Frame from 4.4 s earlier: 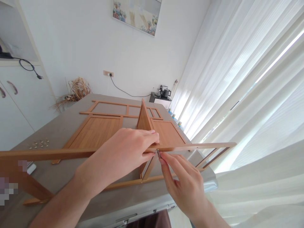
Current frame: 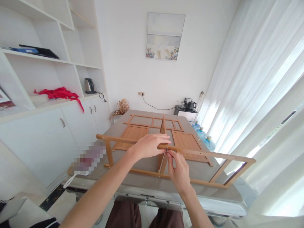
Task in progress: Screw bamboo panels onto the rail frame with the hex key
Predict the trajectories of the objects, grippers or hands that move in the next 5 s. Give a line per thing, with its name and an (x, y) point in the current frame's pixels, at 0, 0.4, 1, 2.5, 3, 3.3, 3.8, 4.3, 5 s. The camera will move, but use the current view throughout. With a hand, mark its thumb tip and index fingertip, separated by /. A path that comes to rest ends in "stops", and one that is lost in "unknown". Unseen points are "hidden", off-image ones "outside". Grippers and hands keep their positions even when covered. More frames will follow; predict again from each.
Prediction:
small metal hex key: (168, 151) (167, 152) (176, 164) hidden hidden (177, 167) (176, 170) (167, 176) (161, 175)
small metal screw: hidden hidden hidden (109, 138) (116, 145) (122, 152) (147, 178) (163, 175) (159, 172)
left hand: (166, 151)/(172, 144) (166, 151)/(172, 143) (166, 148)/(171, 144) (109, 138)/(110, 137) (113, 131)/(112, 131) unknown
right hand: (170, 156)/(167, 153) (169, 157)/(167, 154) (176, 168)/(176, 165) unknown

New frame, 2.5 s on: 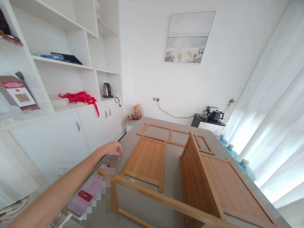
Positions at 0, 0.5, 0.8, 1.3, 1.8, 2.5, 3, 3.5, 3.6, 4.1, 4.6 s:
small metal screw: (119, 154) (125, 174) (134, 200) hidden outside outside outside outside outside outside hidden
left hand: (118, 155)/(120, 152) (125, 148)/(124, 147) unknown

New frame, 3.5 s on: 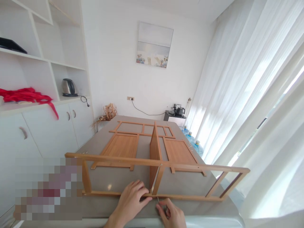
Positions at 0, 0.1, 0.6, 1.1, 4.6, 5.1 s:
left hand: (149, 199)/(148, 197) (149, 199)/(149, 196) (149, 198)/(150, 194) (148, 198)/(150, 196) (148, 194)/(152, 189) (148, 192)/(152, 189)

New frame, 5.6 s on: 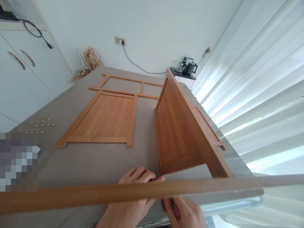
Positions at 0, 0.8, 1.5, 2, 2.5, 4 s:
small metal hex key: hidden (163, 187) (163, 188) (163, 188) (167, 192) (167, 203)
small metal screw: hidden (163, 183) (163, 184) (163, 185) (166, 187) (166, 193)
left hand: (156, 182)/(162, 179) (159, 188)/(165, 182) (158, 187)/(165, 183) (158, 190)/(165, 185) (160, 192)/(166, 183) (161, 192)/(166, 182)

